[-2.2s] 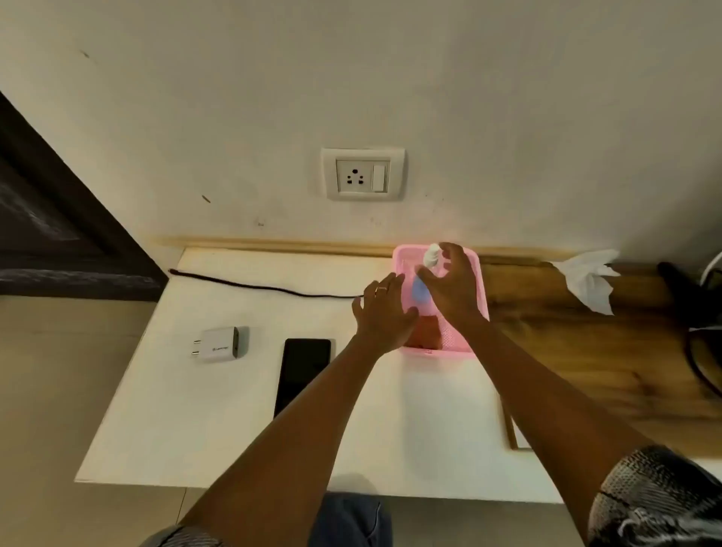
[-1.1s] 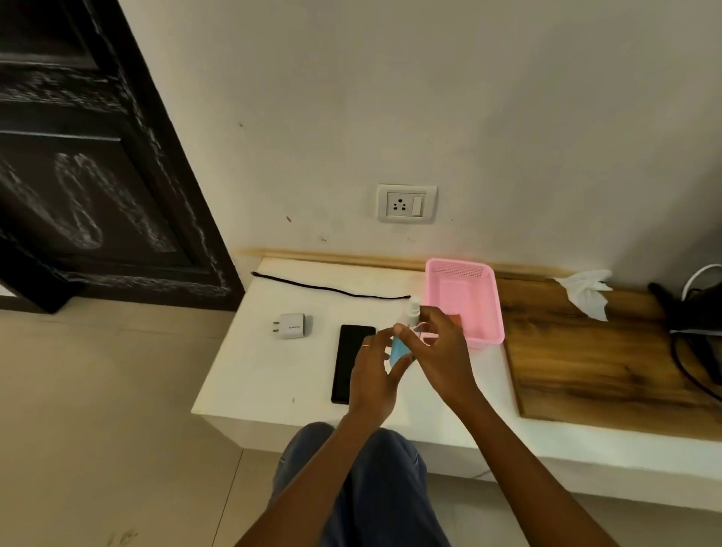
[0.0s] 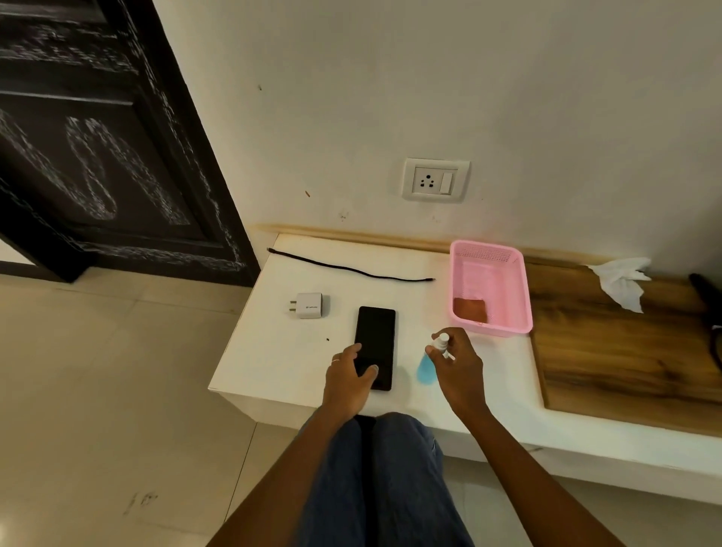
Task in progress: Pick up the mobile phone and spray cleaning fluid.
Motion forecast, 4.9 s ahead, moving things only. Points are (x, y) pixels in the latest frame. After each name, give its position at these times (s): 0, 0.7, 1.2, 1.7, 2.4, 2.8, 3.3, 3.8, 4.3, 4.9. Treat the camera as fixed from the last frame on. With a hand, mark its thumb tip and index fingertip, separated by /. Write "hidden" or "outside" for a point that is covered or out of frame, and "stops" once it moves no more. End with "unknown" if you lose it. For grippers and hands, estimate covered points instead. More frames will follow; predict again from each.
clear spray bottle with blue fluid: (432, 362) (434, 361) (434, 361) (434, 361) (434, 361) (431, 362) (445, 357) (456, 430) (447, 459) (435, 430)
black smartphone: (375, 347) (374, 347) (374, 352) (372, 338) (361, 356) (358, 365) (357, 369) (356, 375) (350, 372) (357, 365)
left hand: (374, 364)/(359, 342) (366, 355)/(347, 345) (347, 336)/(354, 350) (312, 326)/(355, 335) (318, 336)/(370, 347) (316, 343)/(368, 355) (310, 348)/(365, 358) (301, 362)/(361, 369) (292, 364)/(352, 369) (298, 355)/(358, 360)
right hand: (429, 345)/(436, 336) (386, 369)/(388, 355) (389, 366)/(386, 369) (391, 360)/(390, 345) (440, 378)/(452, 366) (421, 354)/(442, 336) (448, 334)/(471, 298) (470, 375)/(454, 342) (421, 421)/(434, 345) (451, 390)/(433, 340)

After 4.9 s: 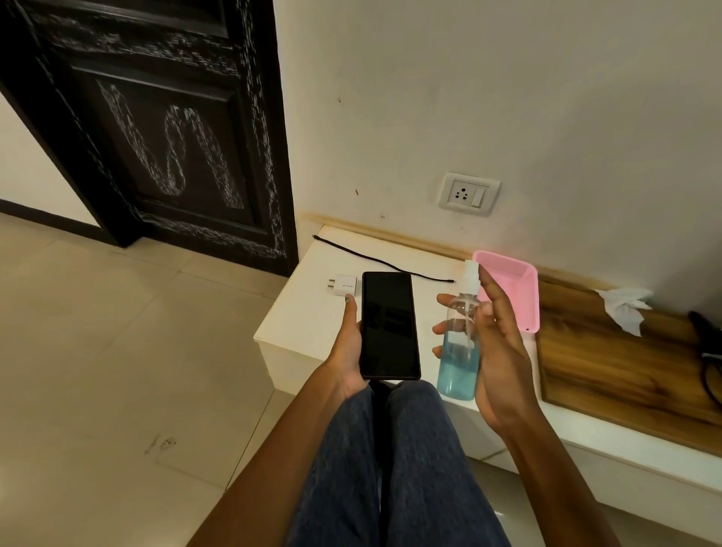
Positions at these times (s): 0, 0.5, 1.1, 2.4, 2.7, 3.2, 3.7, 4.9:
clear spray bottle with blue fluid: (461, 339) (453, 347) (460, 357) (425, 331) (436, 336) (440, 351) (468, 343) (451, 326)
black smartphone: (389, 325) (392, 326) (395, 327) (398, 326) (395, 321) (396, 320) (394, 322) (402, 316)
left hand: (353, 296)/(395, 314) (355, 297)/(401, 316) (364, 306)/(401, 320) (374, 302)/(409, 315) (368, 300)/(402, 313) (368, 299)/(404, 313) (363, 302)/(406, 316) (380, 297)/(414, 310)
right hand: (478, 306)/(468, 275) (459, 300)/(457, 275) (437, 318)/(456, 264) (396, 294)/(391, 266) (409, 305)/(407, 266) (418, 333)/(422, 291) (460, 308)/(478, 272) (443, 325)/(459, 312)

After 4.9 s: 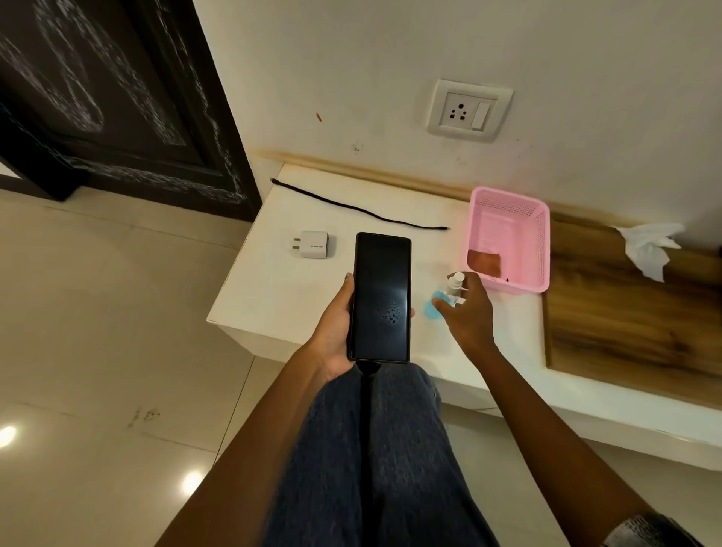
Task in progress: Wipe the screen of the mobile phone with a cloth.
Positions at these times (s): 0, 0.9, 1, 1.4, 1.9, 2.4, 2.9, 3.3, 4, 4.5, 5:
black smartphone: (380, 298) (388, 294) (389, 290) (390, 291) (397, 339) (387, 401) (380, 402) (390, 411) (379, 402) stops
small orange-brown cloth: (484, 263) (477, 260) (475, 260) (478, 261) (509, 271) (464, 346) (391, 375) (388, 364) (406, 368) (408, 333) (383, 330)
left hand: (350, 276)/(396, 288) (361, 272)/(404, 283) (361, 270)/(403, 281) (365, 272)/(405, 280) (371, 313)/(428, 326) (357, 363)/(424, 370) (345, 355)/(413, 382) (363, 362)/(427, 389) (350, 357)/(419, 377) (359, 357)/(425, 380) (361, 355)/(425, 381)
right hand: (434, 296)/(454, 276) (471, 251)/(480, 261) (470, 251)/(481, 261) (473, 253)/(486, 256) (506, 258)/(520, 236) (449, 338)/(440, 321) (406, 393)/(393, 357) (400, 386)/(384, 351) (419, 387)/(401, 348) (412, 351)/(406, 313) (394, 357)/(379, 316)

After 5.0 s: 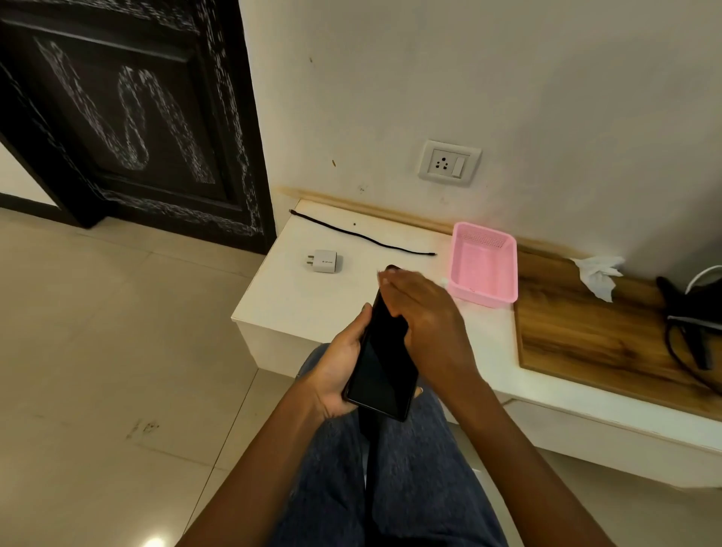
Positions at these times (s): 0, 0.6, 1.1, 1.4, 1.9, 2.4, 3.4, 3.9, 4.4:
black smartphone: (387, 344) (372, 329) (375, 334) (368, 329) (371, 329) (384, 335) (386, 327) (386, 334) (380, 332)
small orange-brown cloth: (389, 293) (401, 300) (410, 288) (397, 307) (410, 298) (416, 290) (408, 316) (402, 335) (406, 325)
left hand: (374, 306)/(419, 330) (353, 296)/(400, 315) (358, 299)/(410, 321) (348, 295)/(400, 315) (352, 296)/(404, 316) (366, 300)/(415, 319) (362, 293)/(412, 312) (363, 298)/(412, 319) (357, 297)/(407, 316)
right hand: (396, 316)/(387, 281) (428, 321)/(407, 286) (430, 308)/(414, 277) (425, 335)/(403, 292) (434, 317)/(416, 284) (427, 310)/(415, 286) (422, 326)/(409, 300) (409, 350)/(398, 322) (428, 340)/(405, 315)

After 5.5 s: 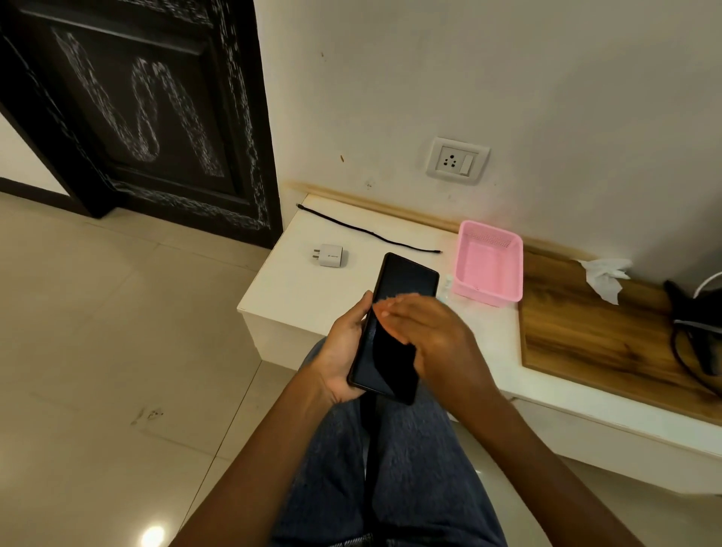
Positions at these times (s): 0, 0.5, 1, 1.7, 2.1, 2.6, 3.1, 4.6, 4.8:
black smartphone: (395, 328) (379, 323) (382, 320) (382, 315) (385, 317) (376, 307) (376, 312) (372, 306) (381, 313)
small orange-brown cloth: (389, 319) (384, 339) (383, 320) (367, 330) (377, 314) (356, 337) (364, 346) (396, 342) (411, 310)
left hand: (375, 293)/(418, 312) (358, 290)/(403, 313) (365, 287)/(405, 308) (363, 286)/(403, 311) (369, 287)/(402, 306) (351, 282)/(396, 310) (347, 286)/(400, 307) (342, 280)/(394, 296) (355, 285)/(403, 297)
right hand: (403, 339)/(384, 312) (395, 349)/(377, 331) (392, 328)/(380, 313) (380, 341)/(364, 321) (386, 327)/(373, 305) (370, 355)/(356, 336) (377, 367)/(360, 351) (407, 353)/(398, 335) (432, 321)/(415, 299)

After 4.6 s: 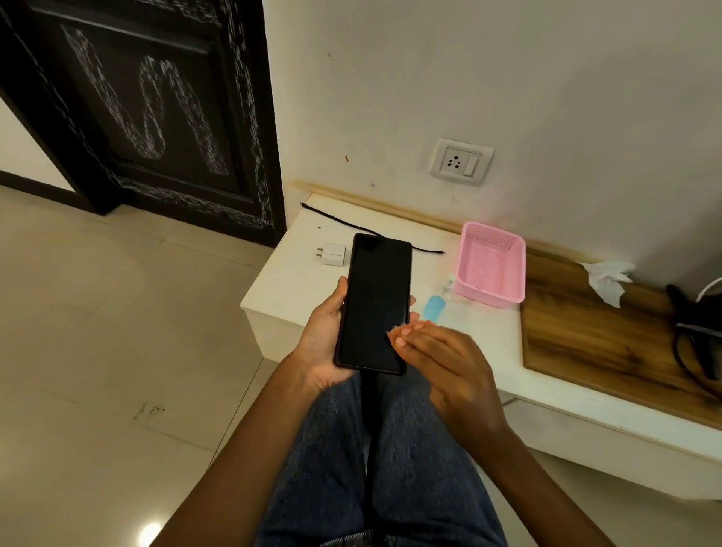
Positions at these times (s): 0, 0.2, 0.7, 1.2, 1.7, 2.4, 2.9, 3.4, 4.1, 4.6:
black smartphone: (376, 303) (385, 311) (386, 313) (384, 313) (397, 327) (404, 322) (404, 334) (390, 316) (388, 324) (404, 337)
small orange-brown cloth: (399, 338) (414, 307) (398, 355) (387, 345) (426, 283) (439, 288) (416, 276) (369, 338) (399, 274) (420, 269)
left hand: (346, 277)/(397, 294) (360, 282)/(406, 294) (360, 285)/(411, 306) (359, 285)/(407, 308) (374, 294)/(423, 314) (384, 288)/(432, 309) (390, 295)/(436, 319) (363, 288)/(416, 322) (366, 290)/(415, 308) (384, 298)/(434, 328)
right hand: (409, 350)/(401, 331) (435, 319)/(418, 297) (420, 357)/(399, 346) (405, 350)/(390, 339) (436, 294)/(428, 271) (454, 295)/(443, 276) (421, 278)/(415, 259) (372, 356)/(355, 340) (401, 287)/(393, 267) (428, 274)/(416, 259)

